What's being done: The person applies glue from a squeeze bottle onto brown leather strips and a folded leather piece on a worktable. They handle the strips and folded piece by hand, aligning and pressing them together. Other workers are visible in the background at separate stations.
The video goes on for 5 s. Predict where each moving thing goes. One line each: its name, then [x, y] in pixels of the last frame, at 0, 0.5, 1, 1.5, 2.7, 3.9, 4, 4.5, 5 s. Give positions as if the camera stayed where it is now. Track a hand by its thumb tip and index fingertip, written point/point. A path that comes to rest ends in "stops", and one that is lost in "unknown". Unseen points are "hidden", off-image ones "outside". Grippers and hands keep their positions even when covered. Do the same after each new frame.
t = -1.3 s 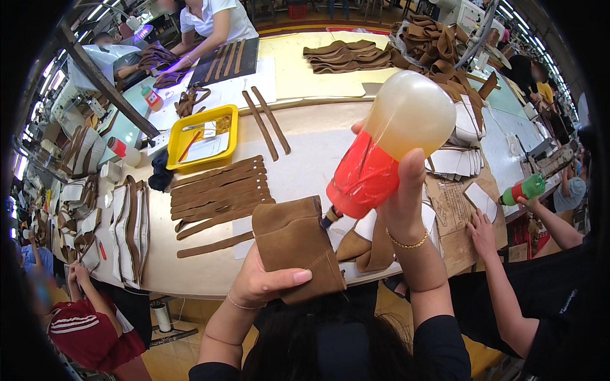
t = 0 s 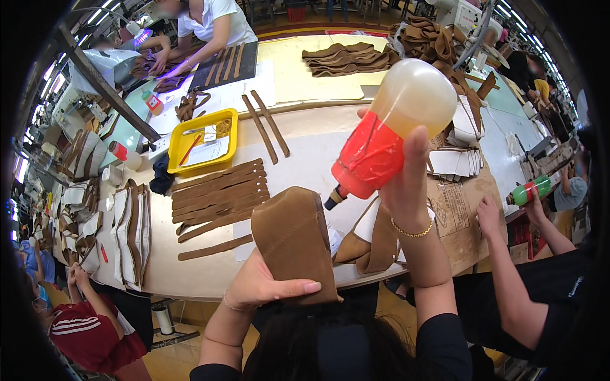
glue squeeze bottle with red tape: [392, 133] [382, 155] [386, 212] [390, 141] [381, 206] [329, 219] [325, 218] [407, 150] [445, 135]
large folded brown leather piece: [295, 245] [296, 248] [295, 240] [300, 247] hidden [230, 206] [231, 204] [278, 188] [344, 139]
right hand: [425, 129]/[376, 96] [398, 170]/[356, 125] [424, 224]/[353, 189] [419, 136]/[368, 108] [410, 229]/[346, 180] [348, 193]/[302, 213] [345, 192]/[300, 215] [429, 138]/[393, 144] [462, 127]/[435, 122]

